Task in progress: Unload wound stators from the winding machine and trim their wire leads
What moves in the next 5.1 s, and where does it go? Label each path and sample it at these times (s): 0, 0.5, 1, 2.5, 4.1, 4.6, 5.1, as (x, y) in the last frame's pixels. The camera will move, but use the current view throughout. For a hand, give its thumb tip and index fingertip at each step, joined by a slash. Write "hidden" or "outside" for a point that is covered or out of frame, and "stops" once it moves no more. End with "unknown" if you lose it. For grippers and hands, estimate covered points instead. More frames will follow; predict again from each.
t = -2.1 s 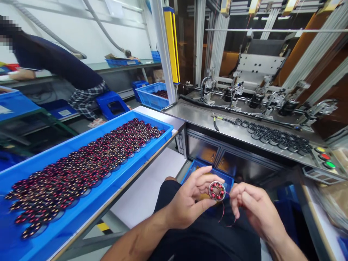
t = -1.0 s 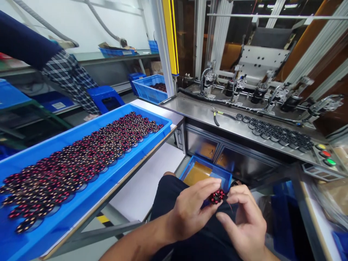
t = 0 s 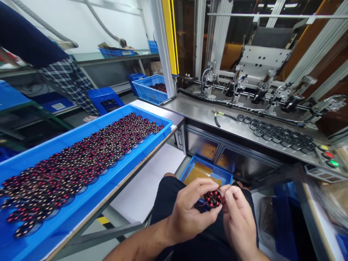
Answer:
wound stator with red coils: (214, 198) (214, 199) (210, 192) (214, 200) (224, 204) (219, 206) (219, 200)
left hand: (217, 203)/(221, 187) (219, 204)/(223, 189) (218, 204)/(218, 183) (220, 214)/(223, 190) (222, 221)/(227, 201) (208, 222)/(215, 212) (213, 222)/(217, 197)
right hand: (229, 194)/(225, 198) (229, 198)/(228, 203) (223, 206)/(224, 194) (228, 217)/(225, 221) (237, 208)/(233, 213) unknown

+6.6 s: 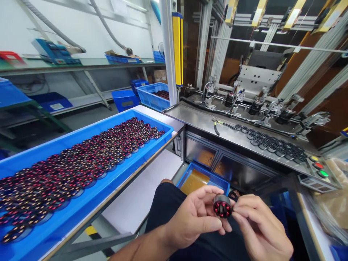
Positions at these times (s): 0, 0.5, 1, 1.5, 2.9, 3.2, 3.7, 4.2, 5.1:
wound stator with red coils: (222, 207) (223, 211) (220, 212) (220, 196) (223, 199) (228, 208) (223, 190) (229, 201) (222, 200)
left hand: (224, 229)/(224, 194) (222, 226)/(218, 197) (214, 228)/(211, 187) (217, 221)/(217, 191) (224, 231)/(214, 189) (226, 216)/(228, 196) (222, 206)/(218, 188) (221, 217)/(216, 174) (228, 218)/(227, 191)
right hand: (237, 214)/(234, 216) (228, 203)/(226, 214) (231, 205)/(228, 215) (239, 204)/(235, 208) (243, 200)/(241, 209) (244, 203)/(243, 209) (227, 201)/(222, 217) (228, 210)/(228, 192) (242, 213)/(236, 210)

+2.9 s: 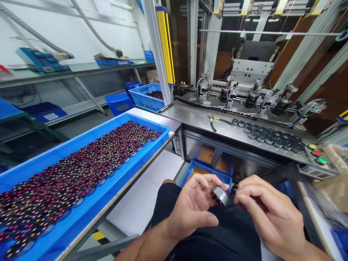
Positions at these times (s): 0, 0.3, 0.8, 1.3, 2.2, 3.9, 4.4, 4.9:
wound stator with red coils: (220, 196) (225, 204) (220, 187) (226, 197) (220, 196) (179, 183) (170, 176) (177, 178)
green and black cutting pliers: (212, 120) (212, 120) (212, 120) (212, 120) (212, 120) (212, 120) (212, 118) (223, 115)
left hand: (221, 228)/(211, 187) (224, 212)/(225, 193) (220, 203)/(214, 185) (219, 214)/(213, 171) (226, 214)/(224, 187) (184, 194)/(186, 174) (169, 174)/(173, 171) (178, 176)/(182, 171)
right hand: (240, 195)/(237, 204) (241, 198)/(239, 204) (224, 198)/(220, 213) (226, 206)/(225, 189) (240, 208)/(233, 206) (213, 144)/(214, 133) (210, 125)/(216, 119) (225, 113)/(222, 119)

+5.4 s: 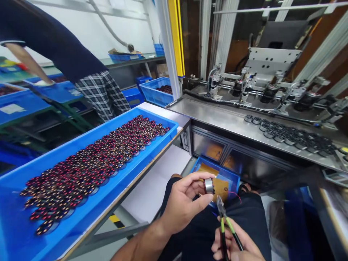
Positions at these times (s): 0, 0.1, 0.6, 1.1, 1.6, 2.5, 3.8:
wound stator with red coils: (209, 186) (213, 190) (212, 195) (212, 198) (210, 196) (213, 202) (218, 204)
green and black cutting pliers: (223, 217) (228, 222) (228, 223) (226, 222) (225, 217) (226, 219) hidden
left hand: (213, 197)/(211, 177) (217, 202)/(215, 180) (217, 208)/(217, 186) (216, 208)/(217, 188) (214, 207)/(215, 188) (212, 210)/(216, 199) (215, 213)/(222, 203)
right hand: outside/(221, 219) (231, 259)/(227, 220) (228, 252)/(228, 219) (230, 249)/(226, 220) (231, 241)/(225, 215) (229, 243)/(224, 213) unknown

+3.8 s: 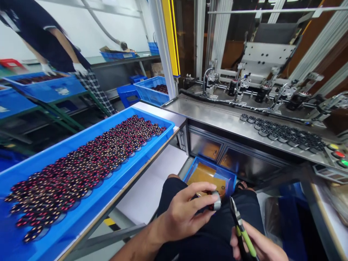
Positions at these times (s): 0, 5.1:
left hand: (211, 210)/(218, 200) outside

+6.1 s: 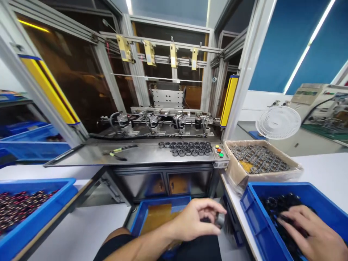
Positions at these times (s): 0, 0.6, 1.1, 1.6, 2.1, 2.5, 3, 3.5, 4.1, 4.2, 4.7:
bare steel stator core: (220, 220) (264, 248) (256, 249) (257, 249) (261, 248) (261, 252) (234, 219) (239, 227) (254, 247) (253, 246) (252, 250)
black plastic stator end cap: hidden (271, 253) (263, 253) (265, 257) (265, 256) (264, 259) (233, 223) (234, 226) (248, 245) (246, 243) (247, 247)
black plastic stator end cap: hidden hidden hidden hidden hidden hidden hidden (286, 223) (261, 249) (259, 249) (258, 255)
left hand: (221, 243)/(223, 216) outside/(268, 235) outside/(263, 239) outside/(261, 239) (262, 259)/(258, 236) outside/(269, 243) (241, 226)/(240, 214) (246, 243)/(247, 221) outside/(263, 236) outside/(262, 235) outside/(261, 243)

